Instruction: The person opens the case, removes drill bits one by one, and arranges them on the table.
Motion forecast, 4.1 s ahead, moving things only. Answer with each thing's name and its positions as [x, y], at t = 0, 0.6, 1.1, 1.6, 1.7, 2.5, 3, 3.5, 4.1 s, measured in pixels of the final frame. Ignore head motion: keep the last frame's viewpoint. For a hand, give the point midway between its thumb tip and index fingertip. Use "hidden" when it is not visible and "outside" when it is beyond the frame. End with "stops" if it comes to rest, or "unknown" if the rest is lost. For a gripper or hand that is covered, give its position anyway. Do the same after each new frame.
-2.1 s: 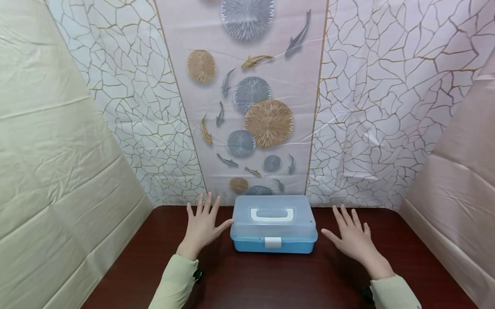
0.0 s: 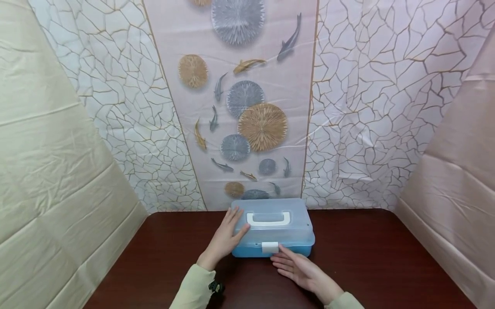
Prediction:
blue plastic case with clear lid: [271, 228] [272, 235] [275, 250] [277, 255] stops
left hand: [252, 217] [251, 224] [252, 238] [251, 244] [251, 244] [251, 244] [251, 244] [253, 251] [250, 250]
right hand: [283, 249] [282, 258] [284, 278] [284, 285] [284, 285] [283, 282] [278, 293] [277, 300] [276, 305]

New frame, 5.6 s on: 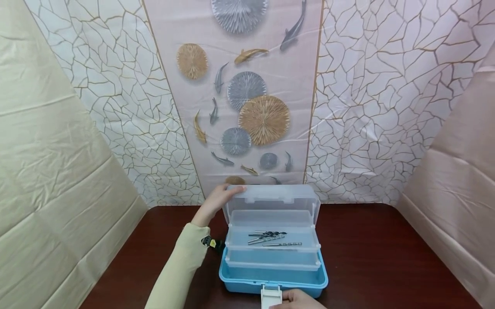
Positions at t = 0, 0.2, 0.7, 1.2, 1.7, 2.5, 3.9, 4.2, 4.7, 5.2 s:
left hand: [245, 184] [245, 183] [249, 177] [244, 172] [241, 175] [242, 189] [241, 210] [240, 210] [235, 220] [237, 232]

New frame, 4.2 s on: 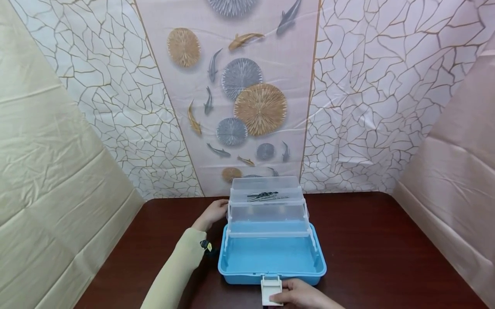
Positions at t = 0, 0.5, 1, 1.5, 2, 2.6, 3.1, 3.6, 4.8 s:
left hand: [237, 202] [232, 212] [235, 225] [238, 241] unknown
right hand: [275, 295] [275, 294] [274, 294] [274, 295] [299, 287] [315, 224] [304, 181] [286, 185] [285, 197]

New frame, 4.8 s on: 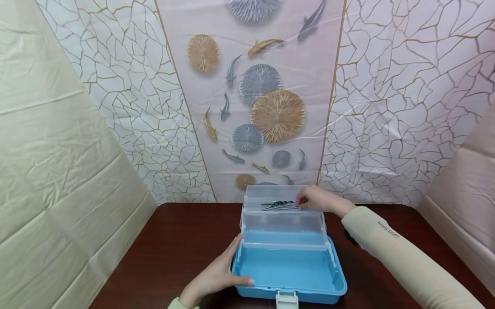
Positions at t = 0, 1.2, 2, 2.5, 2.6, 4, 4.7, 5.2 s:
thin silver drill bit: [287, 208] [301, 192] [338, 190] [345, 200] [347, 203] [352, 218] stops
right hand: [301, 206] [316, 190] [355, 189] [360, 200] [362, 203] [366, 218] [361, 216] [362, 217]

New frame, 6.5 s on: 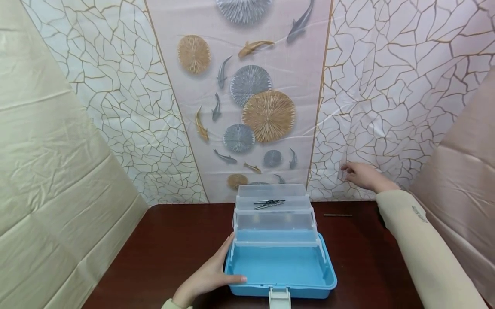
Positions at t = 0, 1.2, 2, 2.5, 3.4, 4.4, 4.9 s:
right hand: [347, 172] [317, 160] [286, 183] [289, 197] [293, 206] [291, 206] [296, 202]

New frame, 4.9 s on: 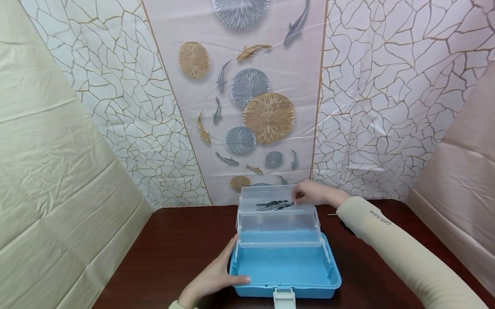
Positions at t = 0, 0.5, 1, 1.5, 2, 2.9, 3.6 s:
black drill bit with silver shank: [283, 206] [292, 203] [303, 202] [314, 199] [333, 197] [343, 216] [344, 219]
right hand: [298, 203] [306, 196] [321, 195] [333, 194] [352, 193] [361, 213] [363, 216]

